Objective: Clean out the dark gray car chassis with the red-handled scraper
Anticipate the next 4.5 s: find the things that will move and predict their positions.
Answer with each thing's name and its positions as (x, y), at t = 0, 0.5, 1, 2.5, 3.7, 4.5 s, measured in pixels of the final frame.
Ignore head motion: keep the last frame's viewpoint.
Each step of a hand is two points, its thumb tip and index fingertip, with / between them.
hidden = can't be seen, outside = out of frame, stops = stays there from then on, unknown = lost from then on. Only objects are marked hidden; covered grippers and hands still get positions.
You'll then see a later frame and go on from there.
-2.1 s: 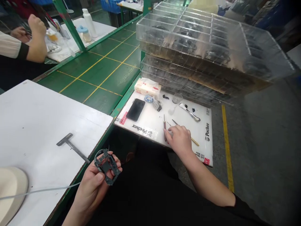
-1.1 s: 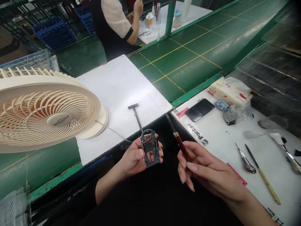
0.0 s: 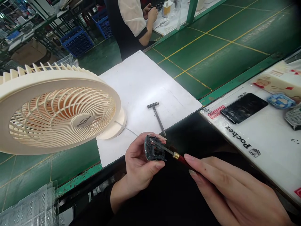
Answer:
dark gray car chassis: (155, 149) (156, 154) (161, 159) (170, 158) (174, 164) (175, 164)
red-handled scraper: (179, 158) (181, 163) (185, 168) (193, 165) (197, 170) (196, 172)
left hand: (163, 163)/(153, 138) (165, 167)/(154, 141) (171, 173)/(158, 144) (180, 172)/(168, 143) (186, 177)/(172, 148) (186, 177)/(174, 149)
right hand: (200, 175)/(187, 154) (202, 180)/(191, 163) (206, 184)/(199, 169) (218, 183)/(209, 168) (224, 191)/(215, 172) (222, 191)/(214, 175)

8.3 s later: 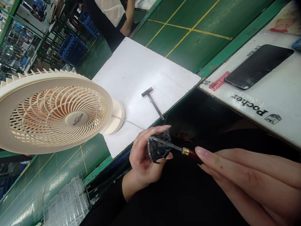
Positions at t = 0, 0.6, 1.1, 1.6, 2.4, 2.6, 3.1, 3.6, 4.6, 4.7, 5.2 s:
dark gray car chassis: hidden hidden (161, 137) (179, 147) (179, 149) (179, 150) (182, 154) (186, 169) (182, 156) (182, 155) (183, 165)
red-handled scraper: hidden hidden (198, 142) (204, 148) (204, 149) (204, 150) (206, 157) (212, 164) (205, 163) (204, 163) (208, 165)

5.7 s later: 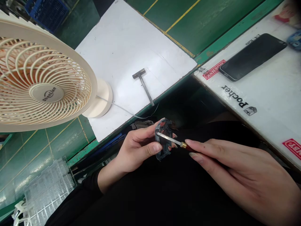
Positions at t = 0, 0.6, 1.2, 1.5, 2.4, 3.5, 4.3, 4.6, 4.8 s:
red-handled scraper: (186, 146) (190, 146) (187, 145) (187, 145) (187, 143) (191, 145) stops
left hand: (161, 148)/(167, 123) (162, 150)/(169, 125) (163, 148)/(169, 125) (162, 146)/(169, 123) (163, 145)/(169, 121) (166, 149)/(172, 124) (162, 147)/(175, 126) (165, 148)/(173, 123) (167, 146)/(172, 121)
right hand: (198, 154)/(184, 145) (201, 152)/(188, 145) (199, 152)/(184, 142) (197, 150)/(183, 142) (198, 150)/(184, 142) (204, 153)/(187, 141) (206, 152)/(190, 142) (205, 152)/(190, 141) (203, 152)/(190, 141)

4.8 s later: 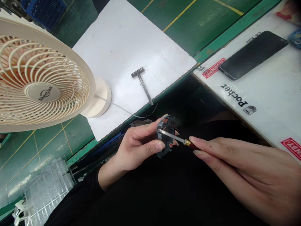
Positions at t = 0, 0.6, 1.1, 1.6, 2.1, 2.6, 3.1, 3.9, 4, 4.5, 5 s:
dark gray car chassis: (166, 137) (165, 143) (165, 136) (161, 132) (165, 142) (166, 136) (168, 139) (166, 135) stops
left hand: (165, 146)/(170, 121) (162, 144)/(174, 124) (164, 144)/(169, 116) (161, 143)/(162, 113) (161, 145)/(172, 125) (162, 141)/(169, 121) (162, 141)/(175, 124) (163, 144)/(170, 117) (162, 144)/(168, 117) (160, 144)/(166, 117) (160, 145)/(165, 116)

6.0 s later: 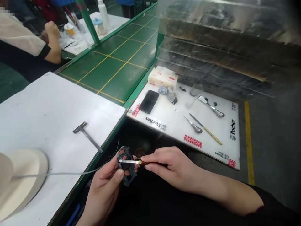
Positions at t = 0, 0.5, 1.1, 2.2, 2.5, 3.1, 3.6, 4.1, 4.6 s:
dark gray car chassis: (127, 166) (131, 150) (139, 155) (127, 160) (128, 164) (130, 167) (131, 169) (133, 167) (131, 165)
red-handled scraper: (142, 163) (186, 118) (181, 120) stops
left hand: (123, 167)/(124, 151) (135, 147)/(133, 139) (141, 150)/(139, 147) (125, 154)/(128, 153) (125, 157)/(128, 155) (129, 162)/(129, 158) (130, 165)/(130, 160) (132, 164)/(131, 159) (132, 165)/(128, 159)
right hand: (146, 167)/(138, 163) (182, 126)/(180, 121) (145, 144)/(143, 148) (133, 147)/(137, 157) (129, 162)/(134, 164) (135, 167)/(135, 167) (133, 164)/(135, 164) (134, 165)/(139, 165) (135, 168)/(141, 167)

